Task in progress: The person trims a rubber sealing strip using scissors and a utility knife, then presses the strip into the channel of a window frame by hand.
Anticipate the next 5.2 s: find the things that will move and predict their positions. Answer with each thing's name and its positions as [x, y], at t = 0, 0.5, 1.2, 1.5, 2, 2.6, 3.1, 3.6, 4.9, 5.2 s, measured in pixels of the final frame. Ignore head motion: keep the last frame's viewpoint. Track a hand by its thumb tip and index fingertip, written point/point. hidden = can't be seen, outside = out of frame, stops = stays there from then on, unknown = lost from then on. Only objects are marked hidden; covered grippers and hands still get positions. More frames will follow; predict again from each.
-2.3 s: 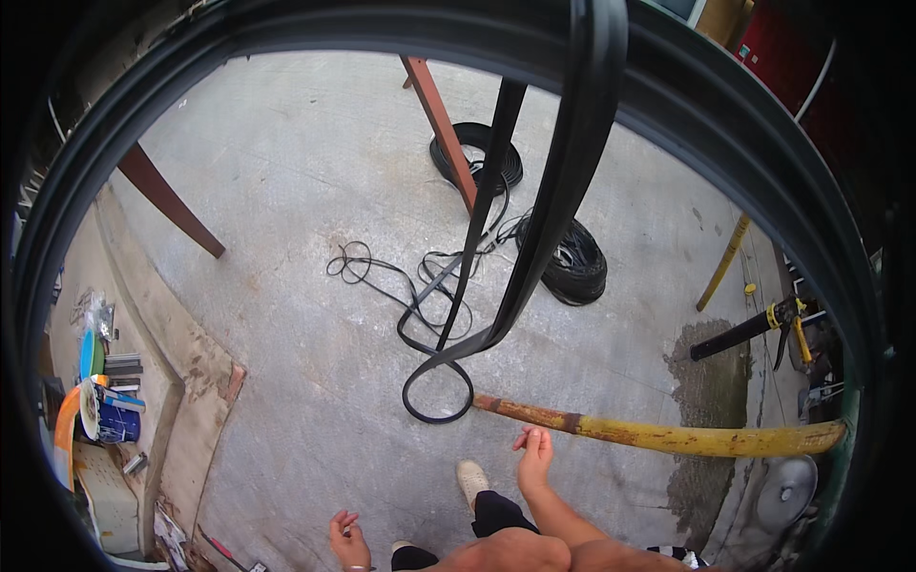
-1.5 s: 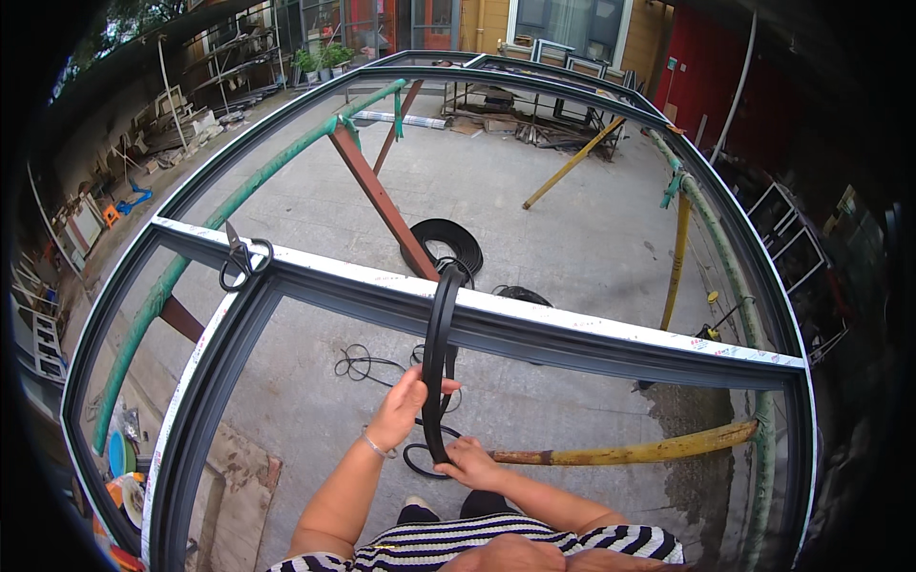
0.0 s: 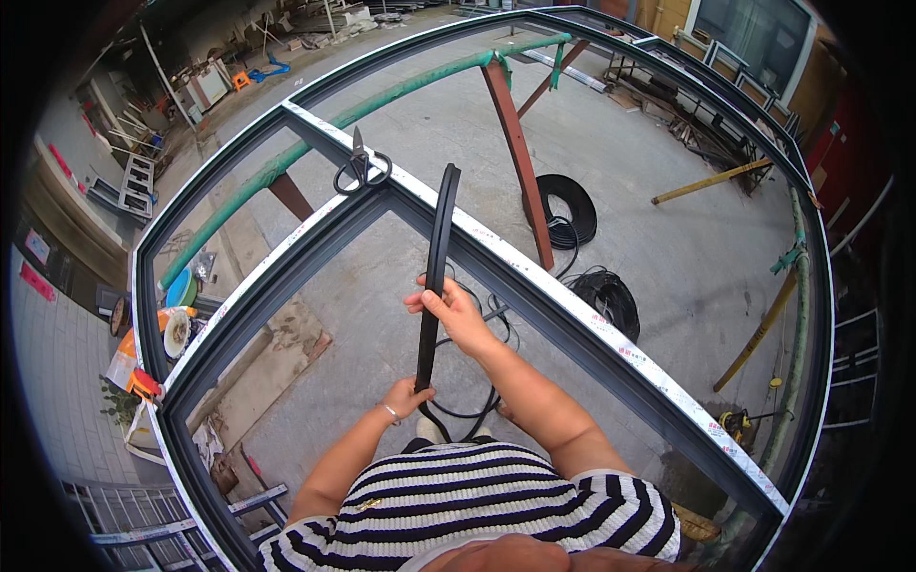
black rubber sealing strip: [429, 326] [391, 316] [373, 323] [374, 331] [398, 353] [406, 371] [407, 372] [402, 363] [376, 355] [372, 360]
black-handled scissors: [361, 163] [361, 163] [373, 155] [376, 151] [389, 316] [405, 356] [409, 360] [428, 329] [378, 136] [387, 143]
left hand: [431, 394]/[428, 393] [377, 305]/[378, 289] [310, 326]/[327, 321] [297, 323]/[313, 326] [335, 337]/[345, 350] [347, 359]/[368, 358] [348, 359]/[368, 358] [341, 353]/[360, 354] [324, 361]/[341, 352] [316, 359]/[333, 351]
right hand: [422, 302]/[416, 282] [387, 375]/[383, 361] [374, 177]/[390, 151] [382, 168]/[396, 144] [411, 340]/[382, 307] [400, 390]/[397, 343] [398, 389]/[402, 348] [406, 358]/[418, 320] [379, 157]/[386, 140] [394, 156]/[398, 140]

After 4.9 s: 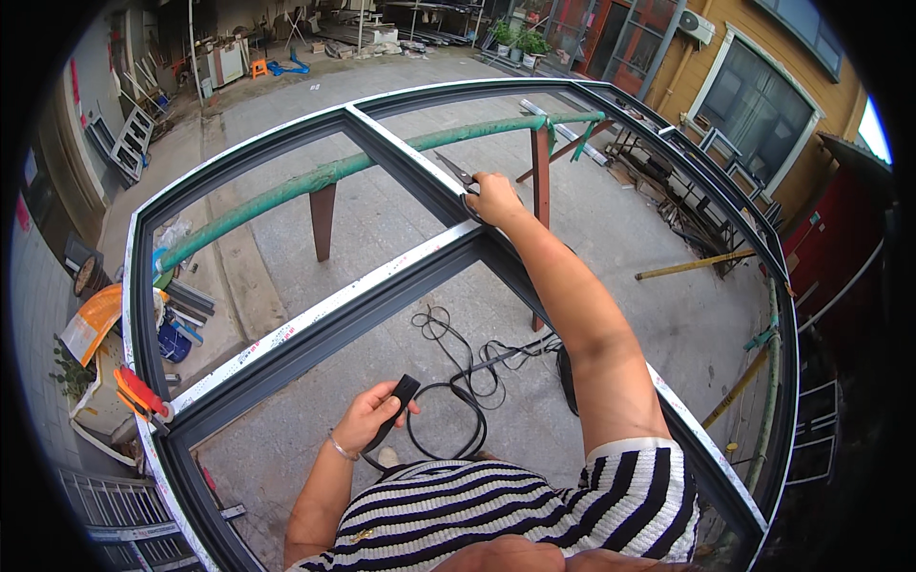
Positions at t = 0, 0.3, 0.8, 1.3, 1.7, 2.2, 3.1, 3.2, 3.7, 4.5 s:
black rubber sealing strip: [401, 396] [390, 397] [385, 381] [347, 392] [321, 399] [318, 404] [317, 411] [318, 411] [319, 396] [506, 413]
black-handled scissors: [467, 180] [463, 188] [359, 166] [468, 196] stops
orange utility knife: [135, 402] [135, 402] [135, 402] [135, 402] [135, 402] [135, 402] [135, 402] [135, 402] [105, 327] [535, 443]
red roller tool: [145, 392] [145, 392] [145, 392] [145, 392] [145, 392] [145, 348] [160, 369] [159, 354] stops
left hand: [398, 405]/[412, 396] [385, 401]/[399, 394] [384, 389]/[398, 379] [347, 401]/[358, 387] [322, 407]/[332, 393] [317, 413]/[328, 399] [315, 418]/[325, 407] [315, 418]/[326, 408] [313, 400]/[337, 398] [506, 418]/[510, 422]
right hand: [466, 202]/[473, 187] [469, 204]/[474, 188] [317, 198]/[295, 179] [136, 396]/[134, 410] [121, 348]/[140, 335] [146, 333]/[158, 338] [148, 357]/[131, 363] [147, 367]/[132, 379] [136, 327]/[129, 304] [536, 457]/[545, 439]

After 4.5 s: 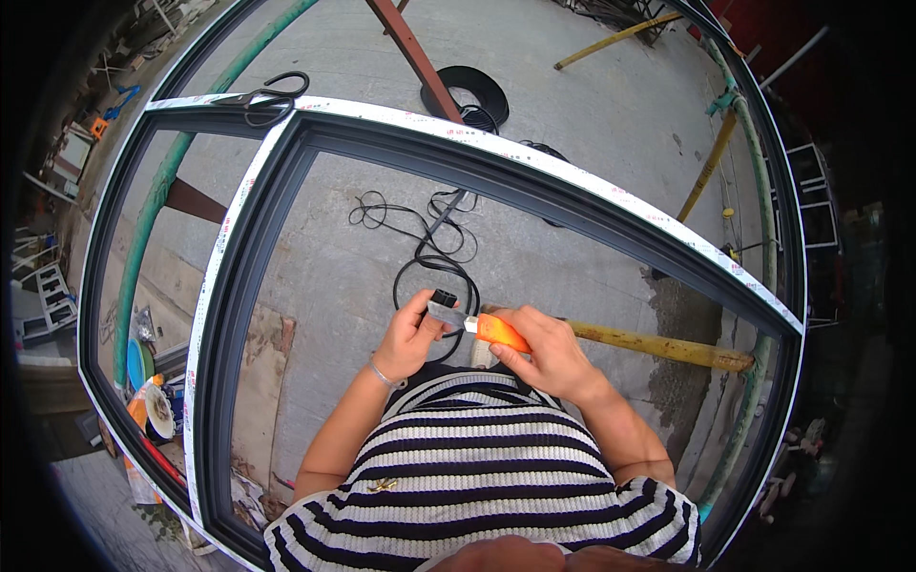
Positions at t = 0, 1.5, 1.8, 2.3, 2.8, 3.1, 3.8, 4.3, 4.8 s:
black rubber sealing strip: [441, 302] [439, 307] [438, 309] [438, 311] [435, 313] [434, 317] [431, 317] [425, 327] [423, 321]
orange utility knife: [487, 327] [477, 329] [477, 330] [473, 331] [474, 334] [476, 342] stops
left hand: [442, 311]/[453, 307] [441, 319]/[450, 317] [442, 321]/[450, 320] [441, 322]/[451, 322] [437, 323]/[445, 323] [438, 327]/[444, 329] [436, 329]/[435, 336] [428, 340]/[431, 341] [434, 333]/[427, 330]
right hand: [495, 346]/[496, 317] [475, 347]/[482, 316] [475, 348]/[481, 317] [473, 349]/[479, 317] [474, 352]/[480, 320] [475, 359]/[481, 326] [472, 358]/[477, 327] stops

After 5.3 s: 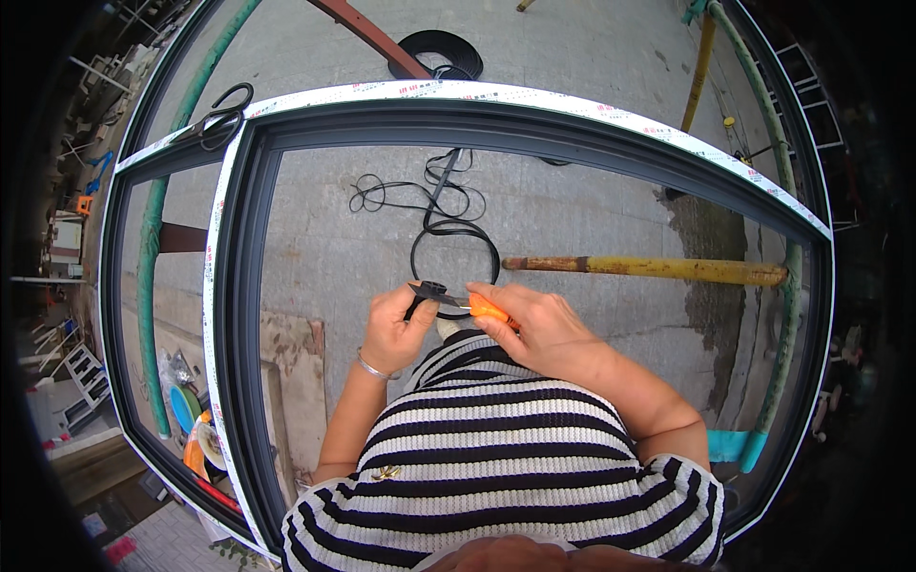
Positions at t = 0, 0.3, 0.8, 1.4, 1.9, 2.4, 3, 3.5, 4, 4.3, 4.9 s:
black rubber sealing strip: [425, 292] [435, 238] [444, 127] [431, 128] stops
orange utility knife: [479, 306] [501, 244] [504, 121] [481, 123] [480, 120] [480, 132] [487, 134] [482, 144] [481, 151] [474, 137] [473, 114]
left hand: [438, 302]/[436, 301] [455, 238]/[440, 231] [458, 130]/[442, 124] [443, 130]/[429, 124] [445, 130]/[431, 121] [442, 129]/[427, 126] [442, 124]/[434, 128] [436, 123]/[428, 128] [431, 124]/[425, 129] [428, 123]/[421, 128] [441, 119]/[426, 119]
right hand: [480, 326]/[476, 289] [499, 265]/[510, 241] [512, 147]/[528, 132] [498, 145]/[510, 130] [523, 149]/[513, 131] [501, 157]/[512, 145] [491, 161]/[514, 151] [482, 167]/[507, 161] [479, 172]/[506, 168] [475, 162]/[500, 155] [489, 147]/[501, 129]

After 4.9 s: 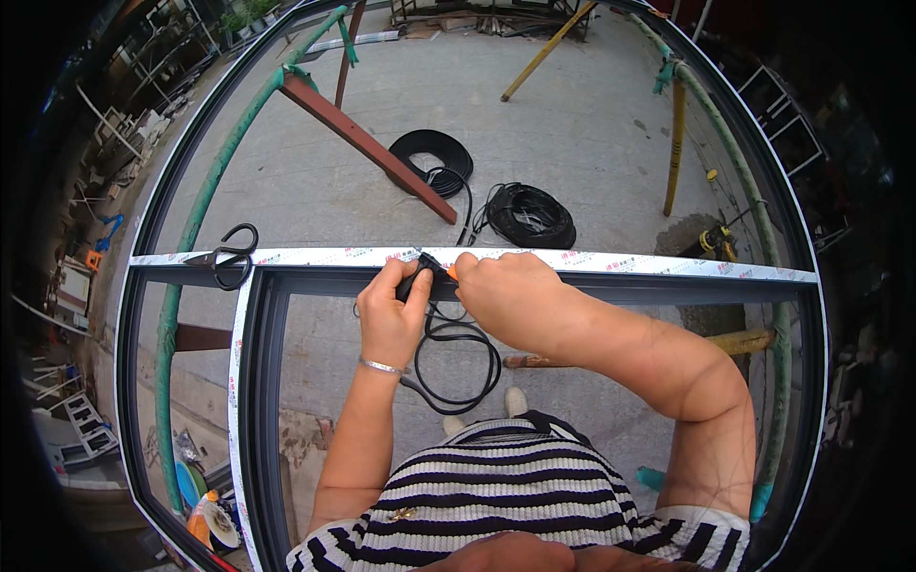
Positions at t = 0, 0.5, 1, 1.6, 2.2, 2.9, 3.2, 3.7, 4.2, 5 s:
black rubber sealing strip: [417, 276] [418, 311] [416, 378] [399, 414] [376, 424] [397, 418] [397, 421] [396, 422] [384, 425] [391, 419]
orange utility knife: [451, 270] [462, 306] [464, 364] [456, 398] [495, 341] [432, 422] [432, 421] [442, 418] [499, 349] [437, 419]
left hand: [424, 274]/[411, 273] [432, 308]/[433, 310] [436, 370]/[435, 365] [413, 409]/[415, 411] [389, 423]/[389, 415] [401, 425]/[411, 419] [403, 426]/[411, 421] [399, 426]/[408, 424] [388, 426]/[392, 417] [406, 426]/[408, 419]
right hand: [467, 300]/[476, 281] [480, 321]/[482, 298] [467, 383]/[469, 356] [460, 414]/[467, 389] [489, 359]/[502, 341] [439, 438]/[447, 414] [438, 435]/[446, 412] [444, 432]/[455, 410] [490, 368]/[502, 352] [441, 433]/[449, 411]

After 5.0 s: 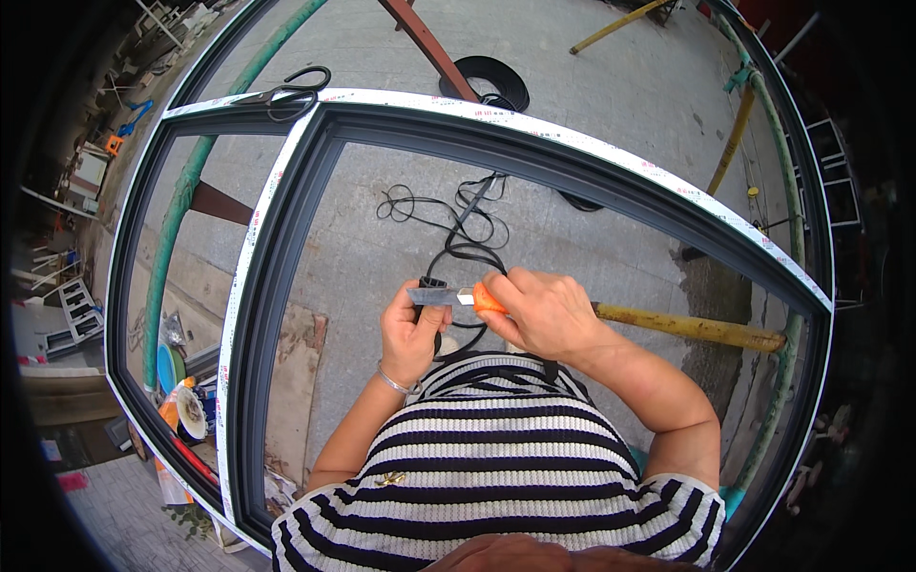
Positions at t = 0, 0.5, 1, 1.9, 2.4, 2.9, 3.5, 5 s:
orange utility knife: [481, 297] [480, 297] [476, 294] [479, 294] [480, 290] [502, 261] [481, 300] [519, 282]
right hand: [481, 314]/[496, 291] [485, 315]/[493, 289] [480, 310]/[489, 285] [480, 311]/[493, 287] [483, 309]/[489, 282] [485, 291]/[495, 272] [476, 320]/[495, 298] [492, 301]/[512, 281]

